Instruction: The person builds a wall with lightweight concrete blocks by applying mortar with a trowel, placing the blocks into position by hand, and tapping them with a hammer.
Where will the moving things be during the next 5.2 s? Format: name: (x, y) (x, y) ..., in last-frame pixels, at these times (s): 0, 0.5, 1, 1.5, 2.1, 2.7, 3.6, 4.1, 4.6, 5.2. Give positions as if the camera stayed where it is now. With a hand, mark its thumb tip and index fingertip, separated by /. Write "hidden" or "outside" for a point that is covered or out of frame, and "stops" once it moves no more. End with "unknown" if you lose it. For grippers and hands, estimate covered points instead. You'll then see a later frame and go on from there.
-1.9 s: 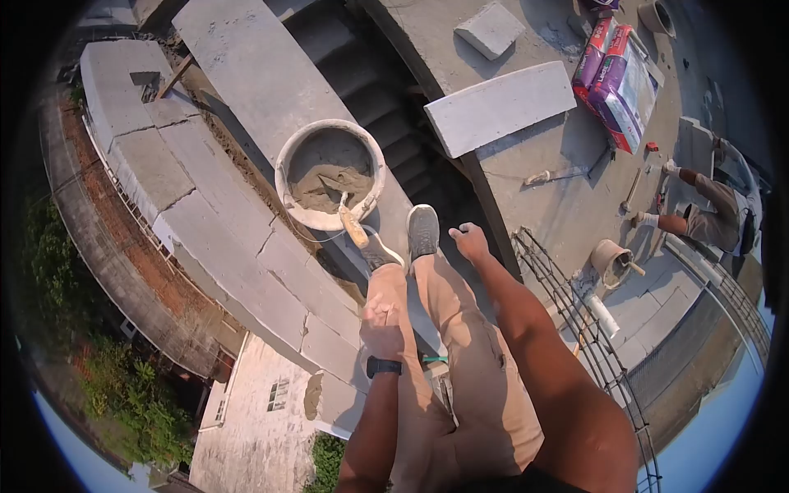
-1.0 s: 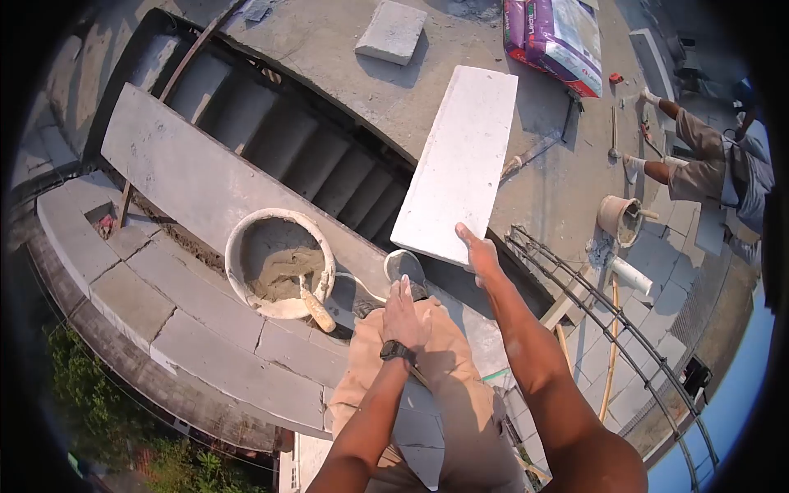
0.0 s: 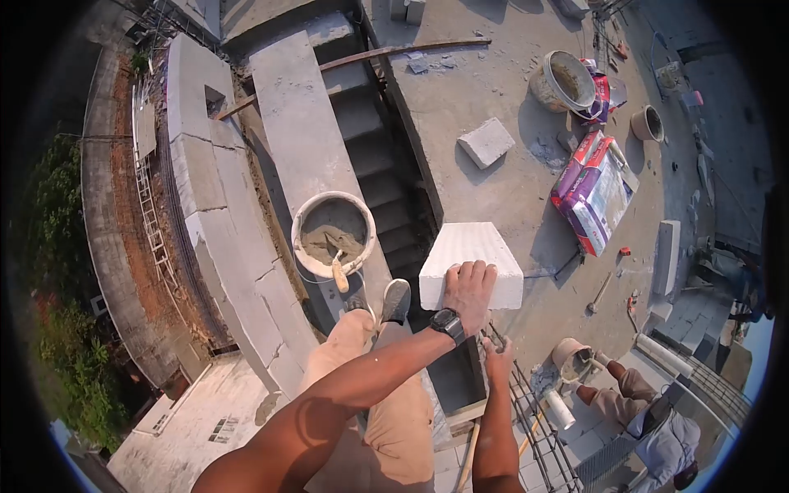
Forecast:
large white lightweight concrete block: (471, 261) (342, 394) (269, 404) (174, 399) (186, 394) (204, 382) (201, 376) (200, 370) stops
left hand: (482, 301)/(490, 266) (378, 412)/(365, 380) (278, 448)/(242, 416) (232, 438)/(207, 437) (249, 411)/(240, 422) (263, 410)/(258, 415) (261, 412)/(261, 413) (261, 413)/(263, 414) (264, 412)/(264, 414) (251, 407)/(251, 410)
right hand: (482, 339)/(494, 337) (420, 366)/(414, 318) (371, 341)/(312, 302) (174, 336)/(152, 339) (201, 327)/(191, 343) (225, 329)/(211, 343) stops

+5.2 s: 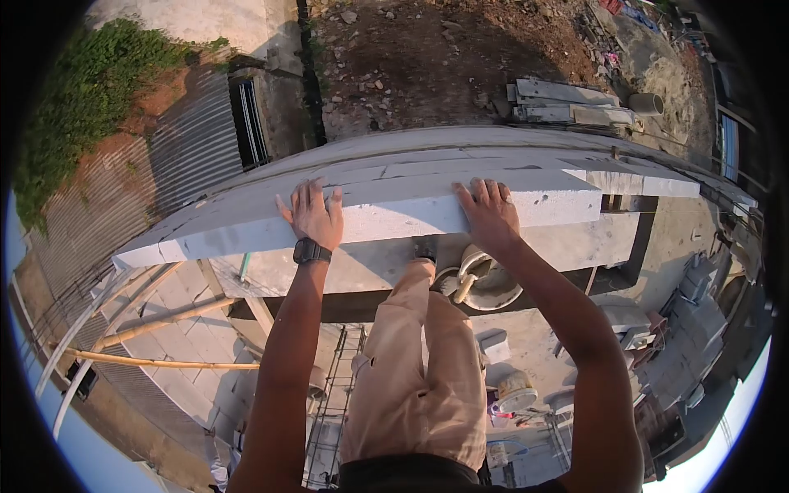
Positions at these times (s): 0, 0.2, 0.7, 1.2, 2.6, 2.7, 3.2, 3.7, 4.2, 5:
large white lightweight concrete block: (466, 207) (467, 209) (476, 209) (473, 204) (475, 206) (476, 206) (470, 205) (465, 206) (467, 204) (492, 193)
left hand: (335, 192)/(322, 179) (342, 191)/(332, 187) (339, 190)/(331, 190) (334, 190)/(328, 189) (325, 191)/(312, 190) (324, 190)/(310, 188) (327, 192)/(315, 194) (329, 191)/(315, 191) (323, 188)/(312, 188) (330, 174)/(317, 177)
right hand: (473, 213)/(458, 184) (471, 213)/(456, 184) (606, 176)/(604, 182) (596, 181)/(590, 191) (593, 182)/(588, 184) (593, 181)/(587, 185) (593, 182)/(587, 188) (593, 183)/(590, 184) (593, 181)/(590, 183) (518, 209)/(547, 213)

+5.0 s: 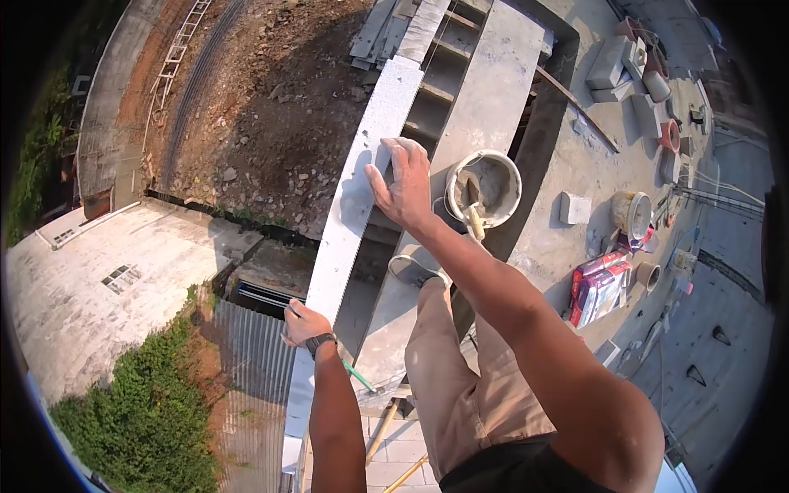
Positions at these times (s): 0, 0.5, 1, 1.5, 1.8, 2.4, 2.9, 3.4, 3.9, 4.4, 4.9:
large white lightweight concrete block: (361, 179) (362, 186) (362, 192) (368, 196) (366, 201) (377, 190) (373, 198) (364, 199) (360, 197) (361, 191) (360, 212)
left hand: (292, 299)/(296, 305) (295, 301)/(301, 302) (299, 297)/(301, 301) (302, 296)/(305, 301) (305, 295)/(306, 301) (319, 277)/(313, 287) (314, 278)/(312, 284) (309, 280)/(308, 285) (306, 278)/(299, 284) (306, 280)/(304, 285) (362, 290)/(343, 289)
right hand: (371, 170)/(387, 139) (326, 155)/(341, 116) (330, 157)/(346, 126) (333, 158)/(348, 131) (334, 158)/(349, 132) (339, 153)/(353, 128) (337, 154)/(353, 130) (334, 155)/(349, 132) (332, 154)/(348, 130) (332, 153)/(344, 131) (340, 134)/(353, 114)

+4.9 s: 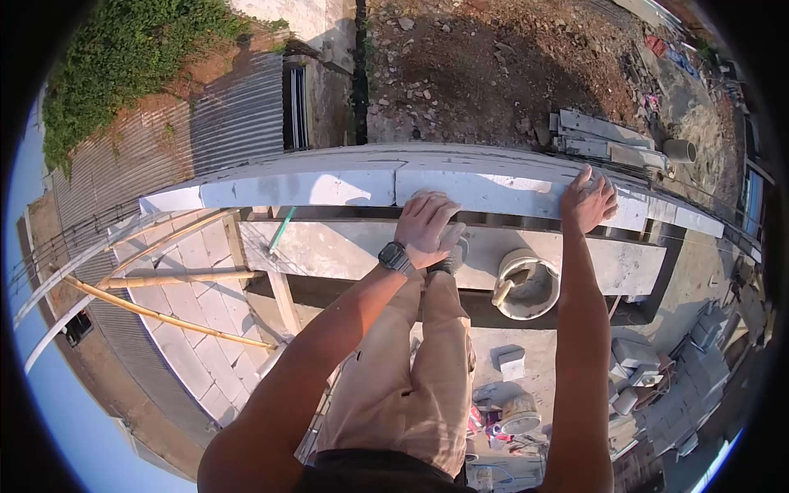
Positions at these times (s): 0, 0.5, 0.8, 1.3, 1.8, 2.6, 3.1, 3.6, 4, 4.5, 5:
large white lightweight concrete block: (503, 191) (515, 185) (522, 183) (412, 175) (412, 175) (412, 175) (412, 175) (520, 178) (523, 187) stops
hammer with green handle: (281, 230) (281, 230) (281, 230) (281, 230) (279, 240) (310, 276) (503, 325) (593, 286) (640, 253) (631, 250) (632, 249)
left hand: (459, 226)/(457, 207) (418, 266)/(410, 249) (378, 268)/(368, 261) (311, 256)/(306, 253) (304, 228)/(303, 221) (341, 310)/(341, 298) (487, 389)/(511, 357) (563, 189)/(561, 164) (564, 193)/(556, 172) stops
right hand: (583, 167)/(595, 173) (592, 165)/(603, 170) (568, 168)/(581, 159) (335, 297)/(343, 289) (352, 298)/(364, 296) (348, 280)/(340, 294) (484, 305)/(481, 311) (588, 282)/(572, 288) (629, 248)/(622, 253) (613, 257)/(610, 257) (615, 253)/(612, 253)

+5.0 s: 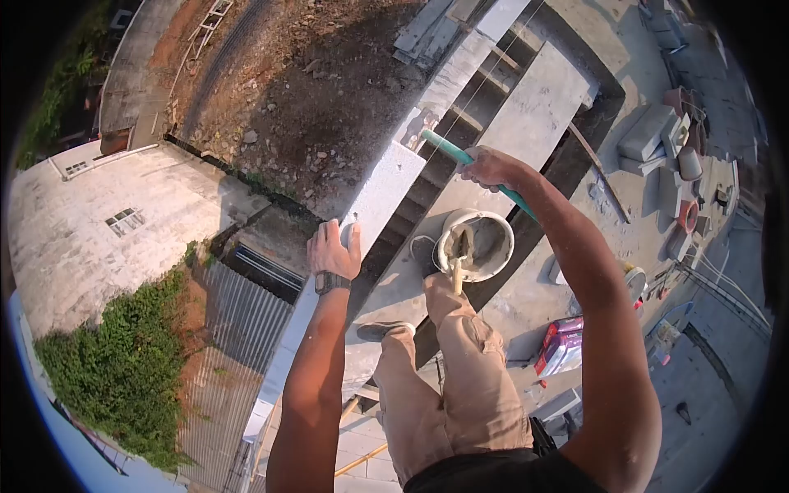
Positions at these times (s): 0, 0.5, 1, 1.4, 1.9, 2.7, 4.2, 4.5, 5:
large white lightweight concrete block: (366, 216) (368, 211) (356, 223) (355, 236) (349, 238) (346, 254) (354, 219) (361, 208) (361, 214)
hammer with green handle: (464, 157) (468, 174) (449, 253) (407, 232) (402, 239) (375, 284) (374, 278) (385, 275) (385, 263)
left hand: (354, 227)/(337, 221) (357, 225)/(337, 219) (364, 216)/(345, 214) (364, 218)/(347, 212) (364, 218)/(345, 200) (325, 274)/(313, 272) (329, 239)/(320, 242) (338, 231)/(326, 231) (343, 238)/(329, 234)
right hand: (463, 172)/(463, 174) (465, 183)/(470, 178) (454, 255)/(458, 249) (411, 233)/(422, 229) (408, 243)/(422, 243) (382, 284)/(393, 277) (372, 283)/(389, 282) (383, 285)/(396, 280) (381, 269)/(397, 270)

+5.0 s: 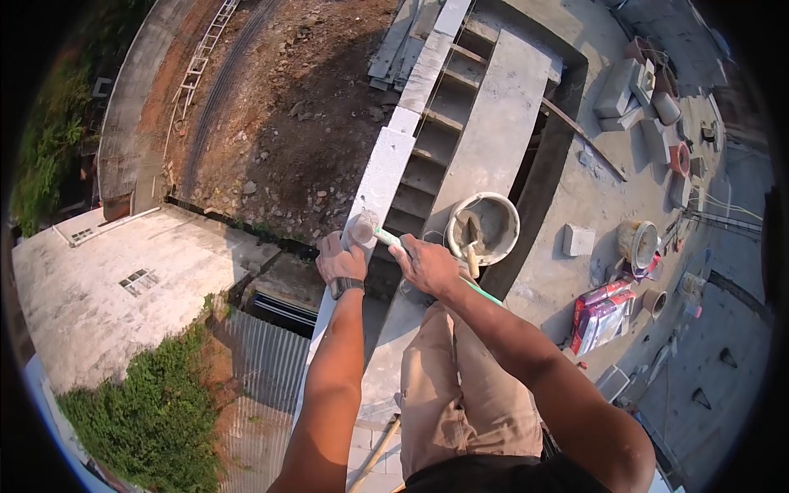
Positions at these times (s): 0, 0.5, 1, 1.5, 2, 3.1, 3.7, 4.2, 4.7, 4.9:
hammer with green handle: (397, 243) (401, 246) (453, 300) (457, 279) (457, 290) (492, 338) (492, 338) hidden hidden hidden
left hand: (355, 237)/(340, 236) (351, 231)/(336, 234) (348, 226)/(337, 231) (339, 226)/(328, 231) (334, 219)/(323, 226) (409, 349)/(391, 336) (466, 273)/(449, 268) (533, 253)/(521, 259) (632, 211)/(610, 221) (637, 189)/(617, 199)
right hand: (394, 249)/(410, 250) (398, 255)/(413, 255) (447, 299)/(447, 282) (456, 299)/(459, 299) (456, 320)/(460, 316) (528, 371)/(523, 369) (552, 368)/(547, 367) (591, 338)/(590, 337) (648, 296)/(643, 297) (621, 286)/(618, 289)

